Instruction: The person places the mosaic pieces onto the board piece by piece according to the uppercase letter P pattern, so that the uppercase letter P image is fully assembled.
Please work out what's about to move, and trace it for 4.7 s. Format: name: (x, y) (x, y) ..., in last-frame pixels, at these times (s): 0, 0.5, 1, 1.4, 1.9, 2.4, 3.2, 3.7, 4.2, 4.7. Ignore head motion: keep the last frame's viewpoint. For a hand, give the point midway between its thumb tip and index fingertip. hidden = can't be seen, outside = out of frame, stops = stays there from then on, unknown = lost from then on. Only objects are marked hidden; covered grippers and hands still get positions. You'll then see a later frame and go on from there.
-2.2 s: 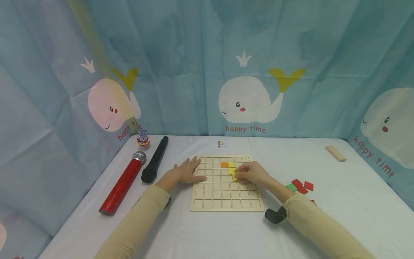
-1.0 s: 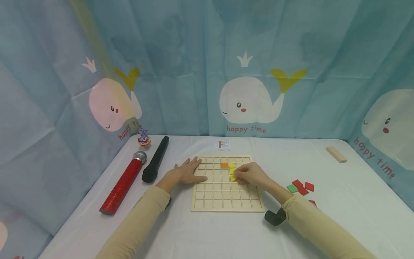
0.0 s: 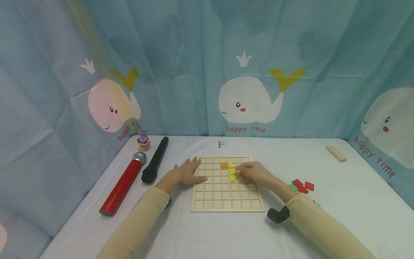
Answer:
green square tile: (293, 187) (293, 187) (293, 187) (293, 187) (293, 187) (293, 187) (292, 188) (291, 187) (291, 180) (282, 175)
right hand: (233, 170) (247, 166) (264, 168) (272, 167) (278, 169) (280, 174) (284, 186) (284, 185) (285, 181) (278, 176)

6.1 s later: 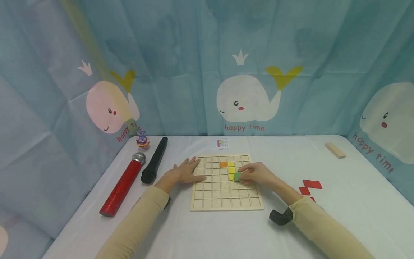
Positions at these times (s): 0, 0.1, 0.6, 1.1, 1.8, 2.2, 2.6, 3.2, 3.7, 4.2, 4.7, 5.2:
green square tile: (237, 176) (235, 176) (229, 176) (226, 177) stops
right hand: (235, 175) (233, 176) (226, 175) (223, 176) (222, 174) (222, 174) (221, 172) (237, 171) (264, 160) (289, 163) (302, 168) (308, 175)

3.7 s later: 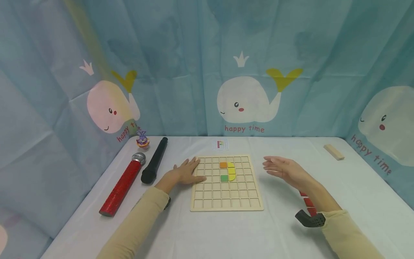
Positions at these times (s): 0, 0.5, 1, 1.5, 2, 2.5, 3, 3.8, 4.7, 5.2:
red square tile: (316, 186) (316, 186) (316, 186) (316, 186) (314, 186) (314, 187) (314, 185) (316, 182) (299, 175) (278, 171)
right hand: (264, 161) (289, 164) (301, 169) (308, 176) (307, 181) (307, 184) (308, 184) (312, 181) (296, 173) (275, 169)

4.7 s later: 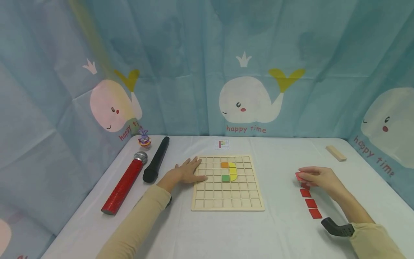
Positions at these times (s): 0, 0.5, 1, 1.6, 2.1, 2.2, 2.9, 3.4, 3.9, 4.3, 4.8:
red square tile: (300, 176) (279, 171) (263, 166) (248, 166) (237, 167) (236, 166) (226, 165) (223, 165) (221, 165) (219, 165) (217, 166)
right hand: (298, 174) (276, 170) (260, 166) (245, 166) (234, 166) (232, 166) (223, 165) (220, 163) (217, 164) stops

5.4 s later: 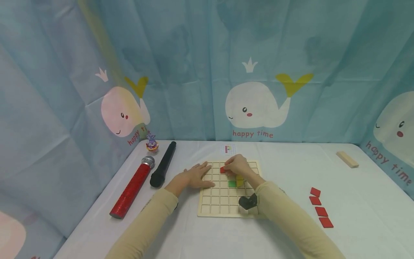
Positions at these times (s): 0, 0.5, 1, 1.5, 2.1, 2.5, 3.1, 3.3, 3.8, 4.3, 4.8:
right hand: (221, 168) (224, 164) (235, 159) (252, 162) (270, 166) (283, 172) (296, 180) (300, 181) (307, 189) (310, 190) (312, 187)

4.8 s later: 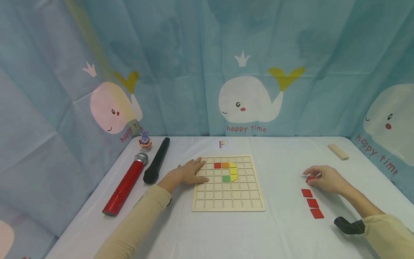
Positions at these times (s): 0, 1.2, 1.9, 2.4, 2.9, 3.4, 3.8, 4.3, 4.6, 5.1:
red square tile: (310, 179) (278, 172) (257, 170) (246, 171) (236, 170) (229, 169) (225, 168) (221, 171) (220, 171) (218, 172)
right hand: (304, 181) (276, 172) (254, 170) (243, 172) (233, 170) (225, 169) (221, 169) (217, 170) stops

